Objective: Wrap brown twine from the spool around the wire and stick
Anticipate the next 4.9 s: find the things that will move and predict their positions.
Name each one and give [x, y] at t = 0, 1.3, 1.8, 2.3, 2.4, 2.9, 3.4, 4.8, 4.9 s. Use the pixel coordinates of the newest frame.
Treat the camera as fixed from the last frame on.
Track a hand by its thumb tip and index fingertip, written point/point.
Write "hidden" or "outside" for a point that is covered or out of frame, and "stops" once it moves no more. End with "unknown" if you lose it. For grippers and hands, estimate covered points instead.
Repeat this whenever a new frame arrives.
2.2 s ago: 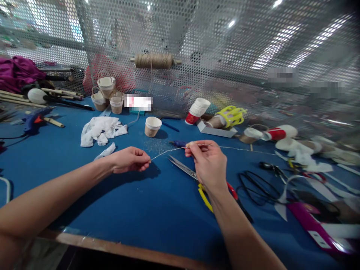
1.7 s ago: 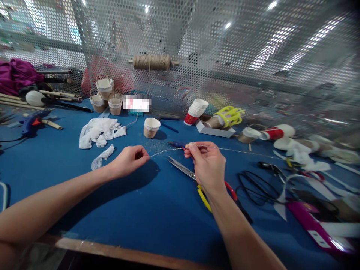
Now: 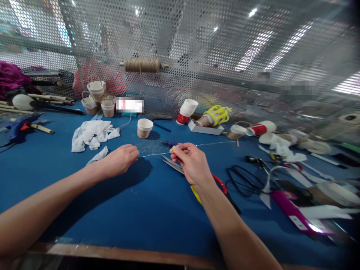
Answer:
thin silver wire: [183, 149] [175, 147] [177, 144] [179, 143] [180, 141] [180, 148] [177, 149] [191, 144] [190, 145]
left hand: [139, 158]/[134, 163] [151, 173]/[143, 178] [150, 174]/[143, 178] [148, 176]/[142, 180] [148, 176]/[143, 180] [146, 171]/[135, 175] [145, 172]/[135, 176] [157, 160]/[153, 167] [155, 161]/[152, 168]
right hand: [173, 146]/[176, 148] [163, 151]/[165, 154] [153, 158]/[158, 160] [151, 160]/[156, 162] [150, 160]/[156, 162] [159, 154]/[163, 157] [161, 154]/[164, 158] [170, 146]/[171, 151] [172, 145]/[173, 149]

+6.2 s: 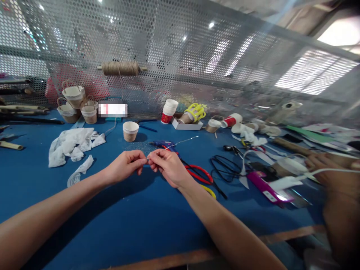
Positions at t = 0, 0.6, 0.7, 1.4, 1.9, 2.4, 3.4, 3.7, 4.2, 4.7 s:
thin silver wire: [169, 146] [169, 143] [169, 143] [168, 145] [169, 145] [160, 153] [150, 141] [146, 186] [142, 194] [143, 191]
left hand: [148, 159]/[144, 167] [148, 162]/[150, 167] [149, 163]/[150, 168] [150, 164]/[150, 171] [150, 165]/[150, 172] [151, 165]/[148, 171] [115, 123]/[124, 126] [144, 155]/[145, 162] [149, 168]/[144, 178] [149, 160]/[145, 162]
right hand: [148, 154]/[150, 159] [155, 147]/[155, 151] [156, 147]/[155, 150] [161, 142]/[162, 146] [168, 137]/[164, 144] [153, 149]/[150, 154] [177, 132]/[173, 133] [161, 144]/[158, 146] [147, 158]/[145, 162] [142, 167]/[141, 171]

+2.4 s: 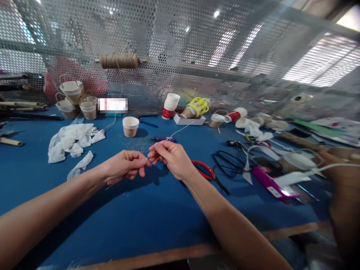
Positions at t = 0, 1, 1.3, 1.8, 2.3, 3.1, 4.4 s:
thin silver wire: [160, 148] [150, 136] [147, 182] [142, 190] [143, 187] [151, 184] [141, 158]
left hand: [151, 160]/[148, 166] [113, 117]/[122, 120] [144, 150]/[145, 158] [150, 163]/[144, 173] [149, 156]/[146, 157] [145, 148]/[142, 153] [138, 142]/[136, 142]
right hand: [154, 144]/[151, 149] [179, 126]/[174, 128] [162, 139]/[159, 141] [147, 153]/[145, 157] [142, 163]/[141, 167] [142, 163]/[143, 169] [141, 161]/[141, 167]

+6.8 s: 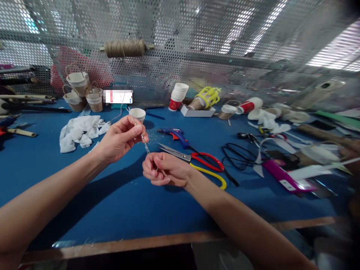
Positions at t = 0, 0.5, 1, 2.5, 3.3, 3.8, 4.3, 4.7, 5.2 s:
thin silver wire: [143, 140] [143, 139] [143, 139] [144, 150] [146, 150] [138, 133] [150, 146] [146, 151] [131, 161]
blue-handled pliers: [153, 113] [153, 113] [153, 113] [153, 113] [145, 79] [172, 88] [178, 118] [172, 125] [163, 145]
left hand: [144, 128]/[137, 130] [144, 126]/[137, 129] [146, 129]/[139, 132] [147, 148]/[146, 157] [149, 150]/[147, 158] [149, 134]/[147, 134] [160, 149]/[152, 160] [156, 155]/[149, 167] [145, 144]/[147, 153]
right hand: [156, 160]/[153, 170] [152, 158]/[155, 168] [154, 162]/[152, 173] [154, 117]/[155, 115] [155, 87]/[156, 91] [182, 107]/[193, 120] [174, 134]/[179, 147] [182, 124]/[161, 133] [159, 159]/[154, 145]

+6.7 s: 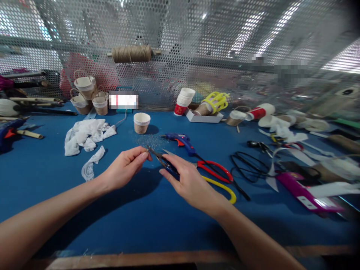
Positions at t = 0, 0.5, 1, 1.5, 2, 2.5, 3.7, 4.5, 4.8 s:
thin silver wire: [133, 168] [126, 176] [126, 178] [126, 178] [122, 184] [122, 184] [123, 182] [120, 186] [128, 177]
left hand: [148, 153]/[149, 161] [147, 150]/[147, 157] [148, 152]/[146, 161] [147, 152]/[146, 163] [146, 154]/[141, 163] [147, 156]/[142, 165] [150, 153]/[148, 162] [148, 155]/[147, 164] [147, 156]/[146, 165]

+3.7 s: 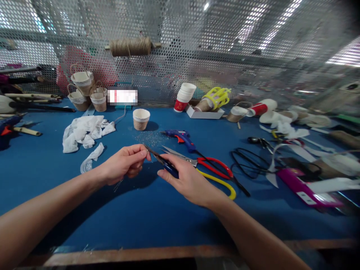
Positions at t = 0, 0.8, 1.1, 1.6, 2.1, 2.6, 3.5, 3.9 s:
thin silver wire: [123, 179] [119, 183] [128, 174] [124, 179] [124, 180] [98, 167] [138, 168] [140, 173]
left hand: [149, 150]/[148, 159] [147, 152]/[146, 161] [147, 153]/[145, 161] [146, 154]/[146, 161] [146, 155]/[143, 163] [142, 152]/[140, 160] [148, 157]/[141, 159] [151, 152]/[143, 157]
right hand: [157, 171]/[155, 158] [158, 171]/[155, 156] [158, 170]/[156, 159] [160, 175]/[153, 160] [159, 176]/[154, 160] [156, 169]/[153, 166] [157, 171]/[156, 157] [159, 170]/[155, 156]

